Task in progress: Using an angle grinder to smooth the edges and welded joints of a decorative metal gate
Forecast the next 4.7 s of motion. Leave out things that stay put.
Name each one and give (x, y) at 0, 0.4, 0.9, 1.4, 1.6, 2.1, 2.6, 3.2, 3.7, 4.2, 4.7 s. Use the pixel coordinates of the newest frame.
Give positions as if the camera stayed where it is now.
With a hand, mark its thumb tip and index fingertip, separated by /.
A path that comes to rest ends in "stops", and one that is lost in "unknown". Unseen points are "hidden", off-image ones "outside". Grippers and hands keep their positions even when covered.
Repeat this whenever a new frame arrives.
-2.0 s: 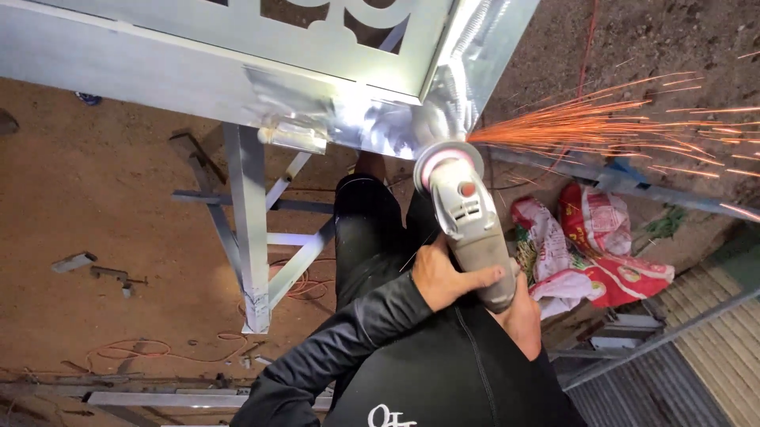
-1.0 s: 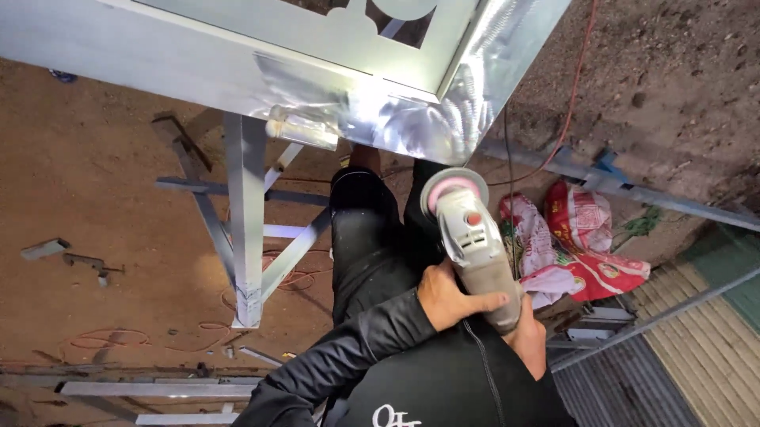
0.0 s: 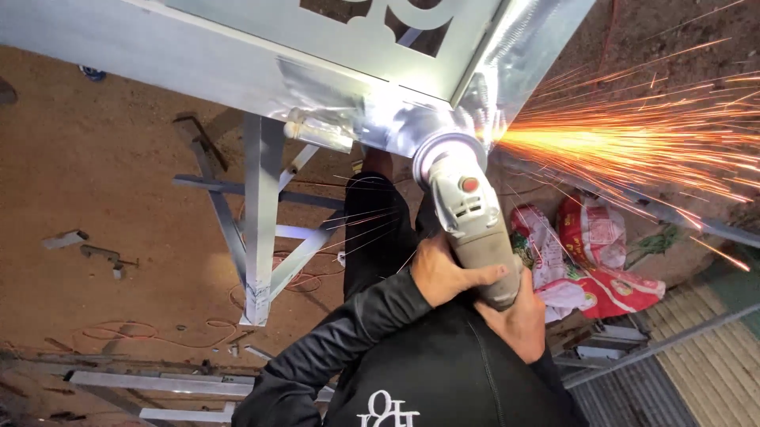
gray angle grinder: (473, 219) (462, 199) (439, 183) (452, 195) (436, 187) (447, 195) (466, 229) (460, 225) (443, 211) (460, 224) (481, 227)
left hand: (499, 267)/(476, 235) (491, 252)/(465, 219) (473, 239)/(434, 208) (479, 250)/(460, 217) (467, 244)/(450, 221) (478, 248)/(451, 209) (493, 275)/(468, 235) (486, 270)/(468, 242) (477, 265)/(458, 241) (490, 272)/(472, 235) (511, 275)/(489, 235)
right hand: (475, 297)/(511, 258) (467, 283)/(504, 253) (460, 274)/(496, 235) (467, 282)/(503, 241) (461, 275)/(496, 235) (469, 280)/(505, 242) (481, 311)/(520, 273) (477, 298)/(506, 259) (472, 289)/(504, 242) (482, 297)/(515, 257) (505, 302)/(539, 263)

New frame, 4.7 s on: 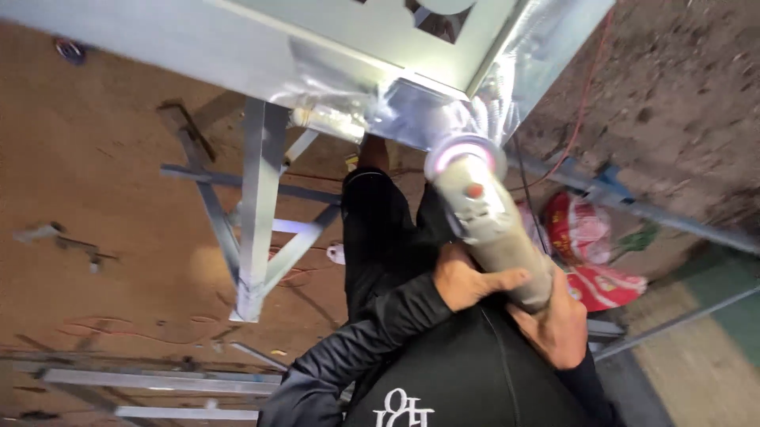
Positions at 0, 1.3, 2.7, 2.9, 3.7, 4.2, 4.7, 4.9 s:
gray angle grinder: (488, 224) (506, 132) (516, 138) (533, 137) (593, 136) (531, 150) (536, 185) (554, 219)
left hand: (524, 274)/(498, 233) (570, 201)/(519, 158) (585, 199)/(530, 156) (605, 194)/(549, 153) (671, 212)/(600, 161) (589, 171)/(545, 175) (577, 234)/(525, 210) (590, 287)/(539, 239)
right hand: (508, 300)/(544, 262) (559, 193)/(591, 156) (575, 190)/(602, 145) (589, 190)/(619, 145) (648, 200)/(678, 153) (601, 211)/(615, 157) (564, 258)/(595, 215) (570, 287)/(601, 253)

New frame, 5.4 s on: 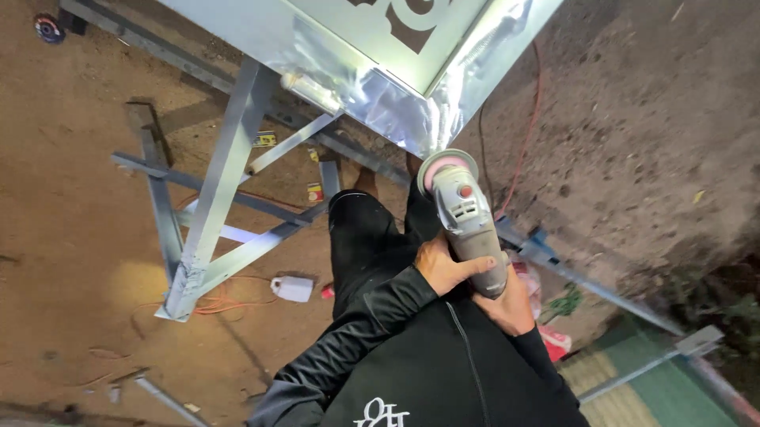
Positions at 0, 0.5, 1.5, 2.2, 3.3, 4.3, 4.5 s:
gray angle grinder: (468, 223) (437, 187) (477, 263) (476, 279) (489, 263) (468, 260) (465, 264)
left hand: (492, 261)/(460, 232) (482, 221)/(440, 203) (240, 133)/(200, 121) (236, 127)/(213, 115) (247, 136)/(214, 115) (247, 134)/(219, 123) (250, 133)/(224, 115)
right hand: (469, 291)/(488, 257) (456, 266)/(475, 229) (432, 315)/(443, 315) (434, 324)/(446, 314) (441, 314)/(453, 307) (428, 311)/(442, 305) (420, 313)/(435, 307)

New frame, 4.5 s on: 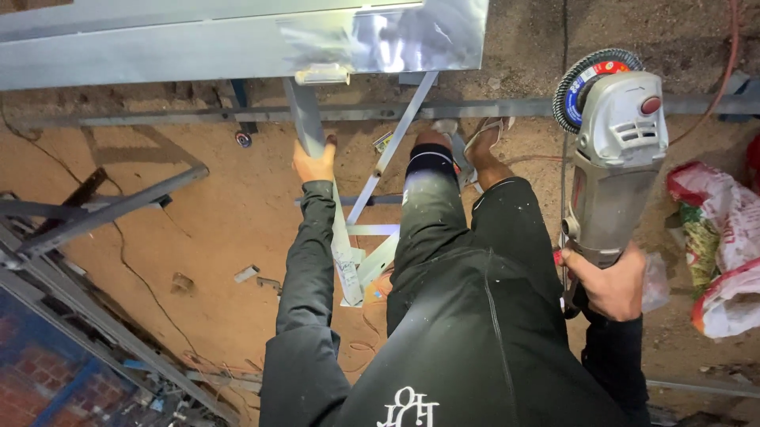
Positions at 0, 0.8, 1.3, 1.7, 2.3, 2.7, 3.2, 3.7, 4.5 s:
gray angle grinder: (613, 168) (676, 185) (601, 316) (486, 376) (437, 360) (459, 338) (460, 210) (465, 171) (442, 122)
left hand: (331, 139)/(312, 135) (325, 141)/(309, 135) (320, 134)/(295, 126) (325, 132)/(306, 128) (330, 138)/(308, 127) (360, 347)/(424, 290) (467, 263)/(475, 248) (476, 215)/(470, 183) (463, 145)/(457, 124)
right hand: (562, 249)/(589, 238) (556, 257)/(576, 250) (482, 318)/(495, 322) (388, 350)/(406, 350) (349, 339)/(347, 346) (429, 335)/(457, 388) (408, 264)/(451, 259) (413, 236)/(453, 231) (401, 200)/(435, 190)

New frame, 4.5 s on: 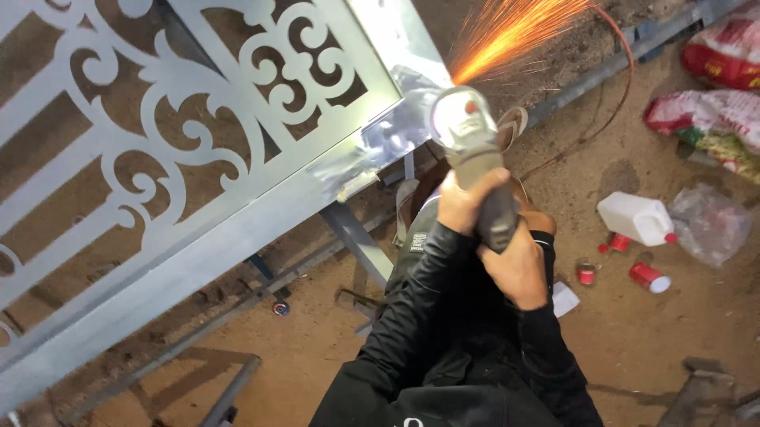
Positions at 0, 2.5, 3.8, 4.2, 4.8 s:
gray angle grinder: (477, 164) hidden (604, 270) (622, 273) (650, 277)

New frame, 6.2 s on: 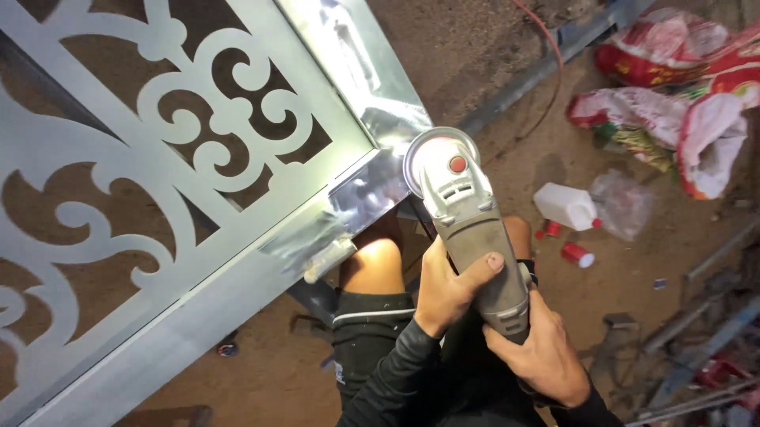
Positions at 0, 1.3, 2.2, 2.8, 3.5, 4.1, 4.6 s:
gray angle grinder: (470, 231) (465, 234) (488, 235) (487, 234) (458, 229) (449, 228) (448, 230)
left hand: (498, 258)/(486, 237) (495, 256)/(478, 237) (512, 258)/(497, 236) (512, 256)/(496, 235) (490, 250)/(478, 234) (484, 254)/(462, 236) (484, 255)/(465, 237)
right hand: (489, 329)/(507, 304) (483, 334)/(503, 305) (500, 337)/(521, 298) (500, 337)/(523, 295) (487, 333)/(509, 298) (475, 327)/(490, 284) (466, 327)/(484, 285)

